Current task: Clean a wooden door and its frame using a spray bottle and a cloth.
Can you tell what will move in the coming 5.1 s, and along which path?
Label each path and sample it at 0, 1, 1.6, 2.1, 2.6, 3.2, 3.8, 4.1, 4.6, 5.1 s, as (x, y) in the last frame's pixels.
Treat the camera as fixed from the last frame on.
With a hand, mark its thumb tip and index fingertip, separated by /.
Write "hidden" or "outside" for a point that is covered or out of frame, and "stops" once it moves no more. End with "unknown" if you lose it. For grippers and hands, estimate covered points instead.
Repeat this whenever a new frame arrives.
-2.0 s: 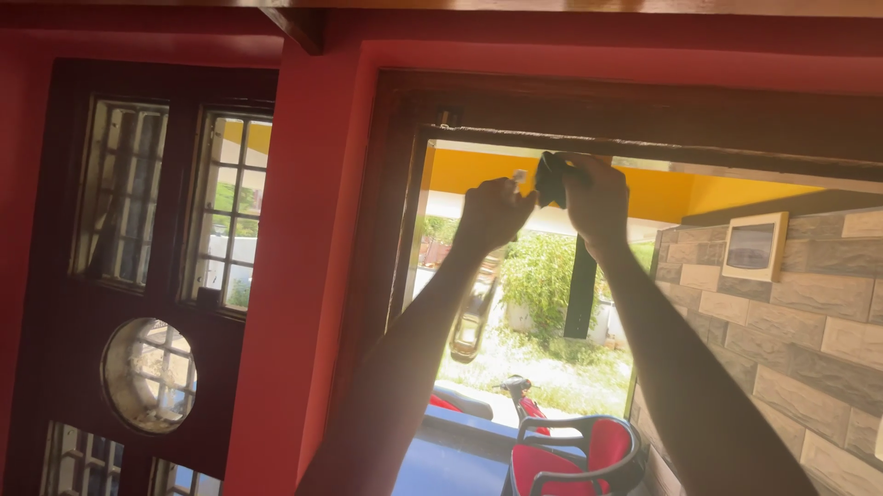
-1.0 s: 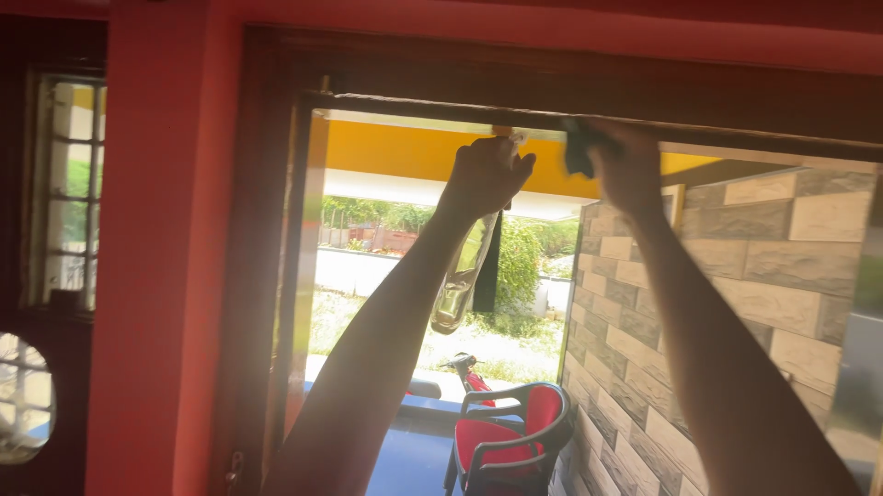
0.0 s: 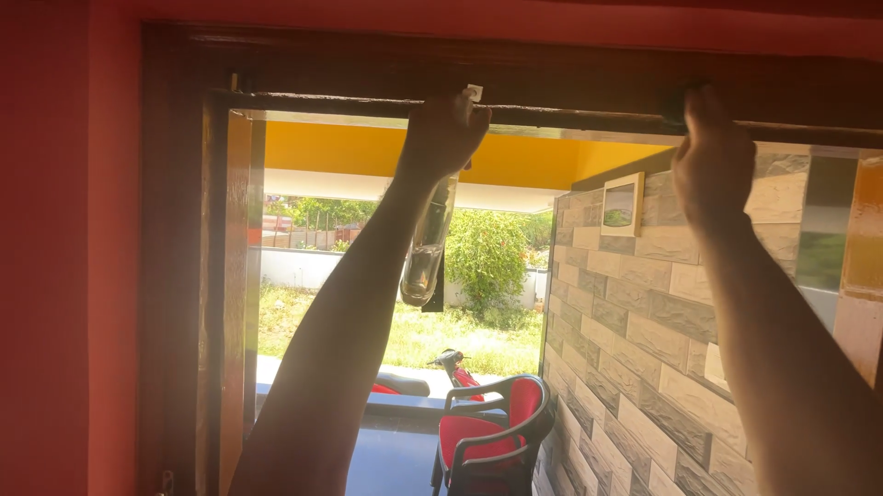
clear spray bottle: (433, 218) (370, 195) (383, 210) (486, 208) (576, 226) (528, 239) (385, 267) (313, 260) (306, 265) (396, 261)
dark green cloth: (686, 105) (608, 91) (463, 80) (610, 104) (853, 115) (720, 122) (445, 163) (377, 159) (387, 147) (552, 139)
left hand: (484, 107)/(477, 100) (420, 89)/(408, 111) (434, 107)/(424, 127) (542, 105)/(532, 121) (645, 116)/(626, 131) (584, 140)/(580, 132) (425, 168)/(424, 171) (355, 159)/(352, 178) (346, 163)/(341, 180) (424, 159)/(424, 164)
right hand: (701, 120)/(687, 96) (609, 105)/(606, 86) (445, 110)/(438, 86) (629, 133)/(604, 99) (855, 133)/(842, 116) (701, 151)/(710, 113) (447, 159)/(439, 154) (388, 159)/(393, 149) (377, 148)/(389, 153) (548, 150)/(558, 150)

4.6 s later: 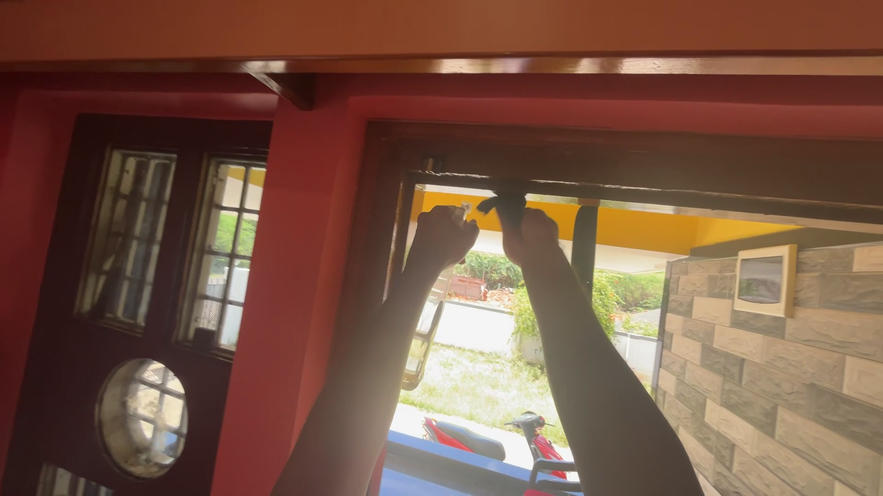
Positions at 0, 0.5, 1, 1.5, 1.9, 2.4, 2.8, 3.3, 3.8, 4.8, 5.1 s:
clear spray bottle: (430, 306) (509, 309) (619, 306) (729, 328) (787, 358) (682, 343) (545, 313) (425, 312) (374, 366) outside outside
dark green cloth: (505, 205) (665, 202) (751, 228) outside outside (827, 225) (658, 210) (489, 193) (406, 238) (646, 425) outside
left hand: (473, 220)/(465, 233) (543, 219)/(539, 222) (676, 217)/(665, 214) (801, 238)/(784, 254) (861, 268)/(846, 269) (736, 252)/(727, 268) (588, 226)/(582, 212) (449, 226)/(441, 234) (396, 272)/(400, 286) (628, 416)/(620, 414) outside/(877, 471)
right hand: (498, 207)/(505, 210) (661, 212)/(671, 213) (756, 230)/(772, 217) outside outside (838, 227)/(860, 214) (666, 208)/(675, 197) (496, 190)/(497, 183) (406, 248)/(411, 223) (659, 415)/(642, 407) outside

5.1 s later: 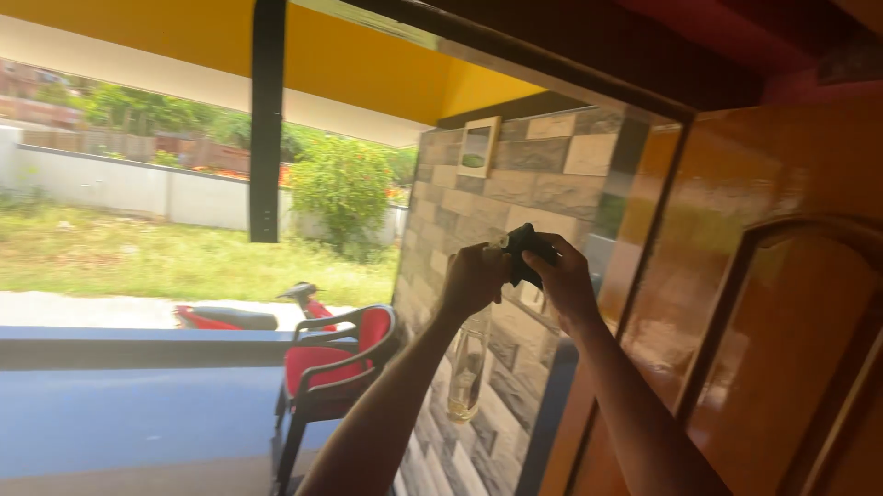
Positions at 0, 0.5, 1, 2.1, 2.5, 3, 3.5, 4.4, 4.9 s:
clear spray bottle: (472, 344) (592, 319) (598, 241) (605, 315) (577, 363) (606, 306) (596, 340) (489, 488) outside
dark green cloth: (527, 254) (711, 170) (669, 120) (673, 172) (658, 277) (688, 169) (665, 244) (542, 420) (318, 385)
left hand: (511, 266)/(504, 273) (637, 232)/(632, 244) (638, 158)/(632, 158) (653, 243)/(643, 252) (622, 299)/(618, 309) (650, 234)/(646, 247) (641, 270)/(640, 276) (528, 418)/(524, 414) (294, 381)/(293, 392)
right hand: (530, 254)/(530, 237) (695, 183)/(697, 161) (681, 122)/(678, 107) (685, 169)/(684, 161) (657, 291)/(668, 287) (698, 174)/(691, 170) (663, 266)/(661, 246) (537, 415)/(529, 409) (317, 379)/(307, 372)

